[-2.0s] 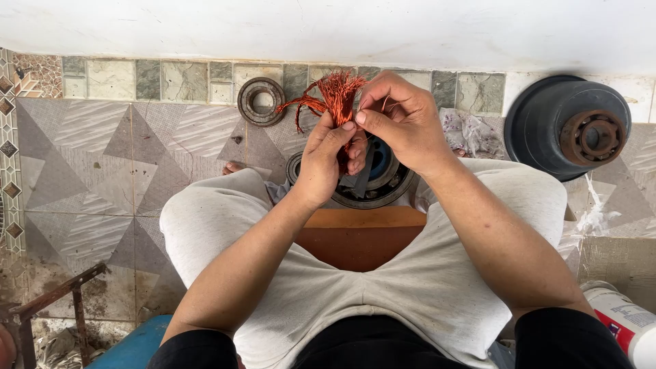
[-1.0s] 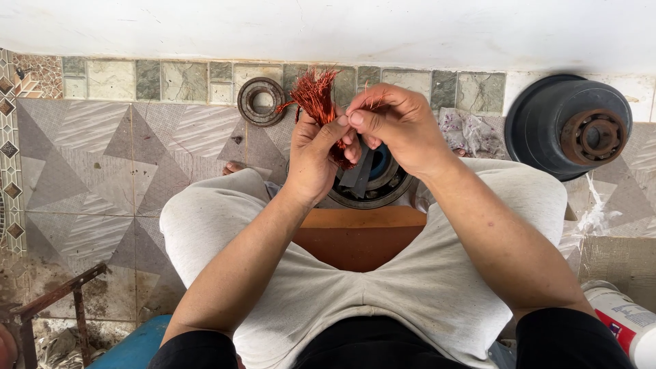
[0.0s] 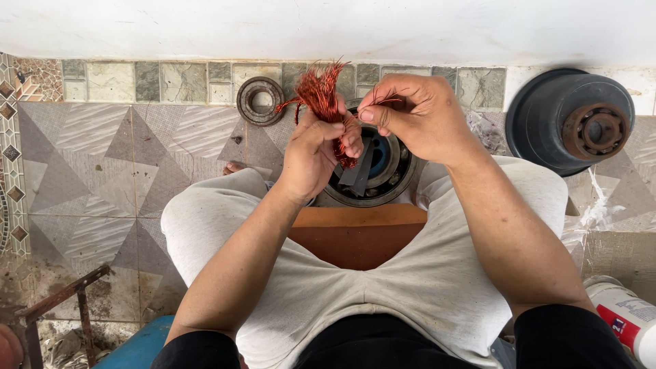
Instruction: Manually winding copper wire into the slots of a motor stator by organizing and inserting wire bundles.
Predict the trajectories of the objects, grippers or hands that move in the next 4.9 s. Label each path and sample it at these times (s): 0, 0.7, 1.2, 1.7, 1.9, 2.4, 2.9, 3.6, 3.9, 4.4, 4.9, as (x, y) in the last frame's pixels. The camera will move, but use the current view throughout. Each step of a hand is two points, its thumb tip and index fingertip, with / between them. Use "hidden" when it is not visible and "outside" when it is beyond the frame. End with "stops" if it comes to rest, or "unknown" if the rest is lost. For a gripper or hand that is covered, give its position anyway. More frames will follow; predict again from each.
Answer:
bundle of copper wire: (328, 114) (312, 114) (318, 109) (314, 112) (307, 109) stops
left hand: (343, 123)/(344, 110) (338, 124)/(336, 114) (348, 114)/(347, 108) (342, 118)/(341, 111) (333, 114)/(332, 107) (340, 118)/(338, 113) (340, 118)/(338, 114) (332, 115)/(330, 109) stops
right hand: (357, 111)/(362, 111) (354, 107)/(357, 102) (368, 85)/(367, 84) (379, 81)/(379, 83) (370, 99)/(373, 101) (368, 91)/(374, 89) (371, 92)/(378, 89) (381, 88)/(379, 91) (391, 95)/(385, 49) (383, 95)/(379, 81) (380, 96)/(379, 93)

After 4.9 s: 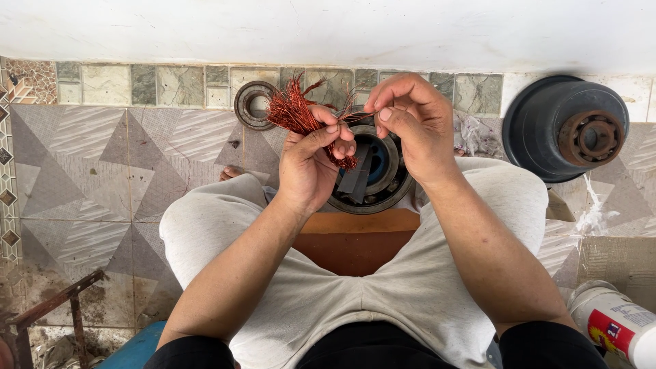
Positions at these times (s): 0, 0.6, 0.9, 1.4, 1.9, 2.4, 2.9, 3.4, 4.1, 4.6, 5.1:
right hand: (381, 110)/(379, 107) (377, 113)/(379, 108) (375, 115)/(371, 93) (374, 128)/(366, 99) (371, 120)/(367, 79) (367, 123)/(365, 78) (402, 102)/(392, 86) (375, 113)/(375, 113) (370, 112)/(365, 103) (373, 106)/(373, 105) (367, 109)/(371, 110)

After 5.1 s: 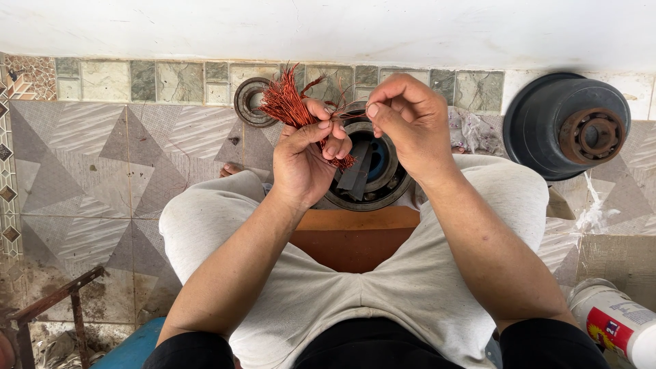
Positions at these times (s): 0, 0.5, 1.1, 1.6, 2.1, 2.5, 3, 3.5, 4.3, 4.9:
bundle of copper wire: (302, 117) (311, 122) (310, 121) (312, 121) (311, 121) (310, 122) (315, 117) (316, 115) (309, 112) (309, 117)
left hand: (328, 125)/(325, 116) (340, 132)/(335, 123) (336, 131)/(333, 121) (336, 133)/(333, 124) (337, 133)/(334, 124) (334, 132)/(330, 122) (341, 129)/(341, 118) (323, 99)/(318, 111) (322, 100)/(317, 89) (327, 105)/(325, 82)
right hand: (368, 104)/(371, 106) (372, 108)/(369, 85) (370, 100)/(371, 95) (364, 113)/(358, 109) (358, 116)/(354, 113) (355, 115)/(353, 112) (355, 109)/(355, 101) (331, 126)/(334, 121) (334, 123)/(337, 124) (341, 128)/(339, 146)

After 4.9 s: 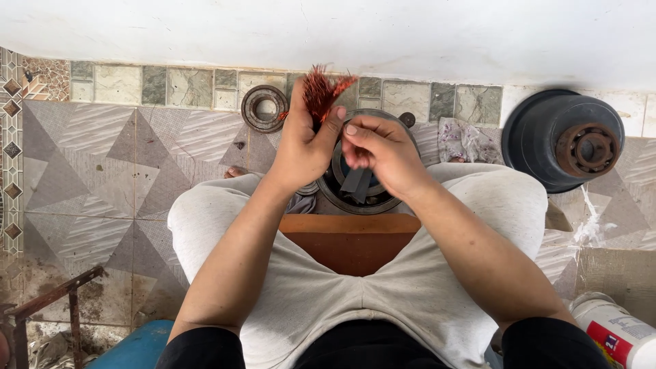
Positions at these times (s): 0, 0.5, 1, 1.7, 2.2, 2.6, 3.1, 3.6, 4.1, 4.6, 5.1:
bundle of copper wire: (317, 117) (313, 111) (311, 108) (296, 111) (300, 110) (293, 107) (300, 110) (297, 107) (293, 109) stops
left hand: (334, 105)/(333, 83) (329, 104)/(326, 94) (324, 100)/(322, 84) (314, 104)/(311, 94) (311, 87)/(309, 78) (309, 95)/(306, 84) (315, 94)/(311, 89) (316, 96)/(312, 83) (311, 93)/(307, 85) stops
right hand: (347, 128)/(345, 145) (341, 119)/(343, 125) (350, 117)/(354, 116) (329, 123)/(341, 132) (343, 119)/(345, 108) (341, 116)/(344, 116) (356, 117)/(361, 126) (347, 113)/(354, 132) (351, 121)/(363, 93) (359, 108)/(358, 134) (353, 116)/(361, 104)

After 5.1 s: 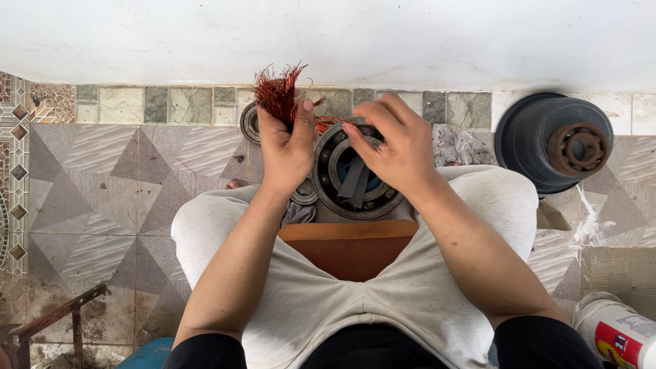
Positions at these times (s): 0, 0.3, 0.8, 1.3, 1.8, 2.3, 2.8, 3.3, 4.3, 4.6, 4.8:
bundle of copper wire: (287, 116) (290, 116) (285, 113) (286, 112) (284, 107) (312, 121) (333, 129) (342, 135) (351, 128) stops
left hand: (305, 102)/(301, 94) (308, 105)/(302, 95) (303, 102)/(300, 97) (303, 99)/(300, 90) (283, 98)/(289, 89) (305, 98)/(319, 103) (337, 129)/(345, 116) (346, 142)/(354, 122) (352, 145)/(358, 108) stops
right hand: (346, 122)/(353, 110) (342, 121)/(351, 142) (347, 120)/(352, 105) (351, 116)/(347, 122) (324, 155)/(318, 158) (358, 122)/(351, 118) (354, 117)/(353, 120) (346, 132)/(337, 129) (362, 115)/(361, 113) (362, 120)/(358, 115) (367, 114)/(369, 112)

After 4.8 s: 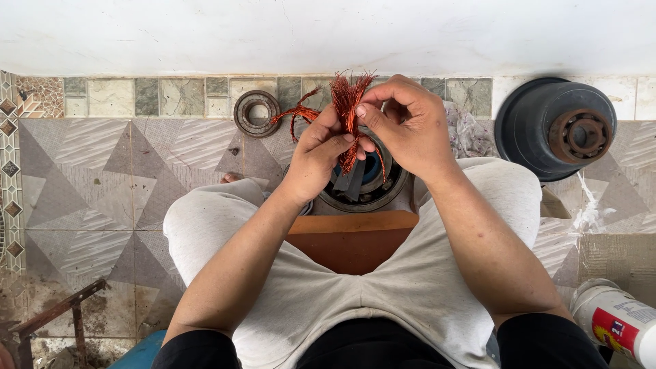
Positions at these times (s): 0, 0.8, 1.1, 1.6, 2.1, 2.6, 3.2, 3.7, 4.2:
bundle of copper wire: (348, 122) (350, 119) (350, 120) (349, 119) (346, 115) (345, 122) (335, 116) (344, 118) (347, 118)
left hand: (351, 137)/(355, 97) (357, 132)/(352, 95) (357, 131)/(355, 96) (349, 128)/(350, 97) (344, 124)/(341, 94) (337, 123)/(349, 99) (338, 118)/(341, 92) (346, 125)/(351, 93) (345, 129)/(342, 96)
right hand: (360, 107)/(362, 104) (356, 109)/(357, 109) (365, 106)/(365, 104) (350, 124)/(349, 122) (355, 121)/(354, 108) (352, 113)/(356, 105) (350, 120)/(354, 112) (340, 111)/(343, 110) (342, 120)/(347, 116)

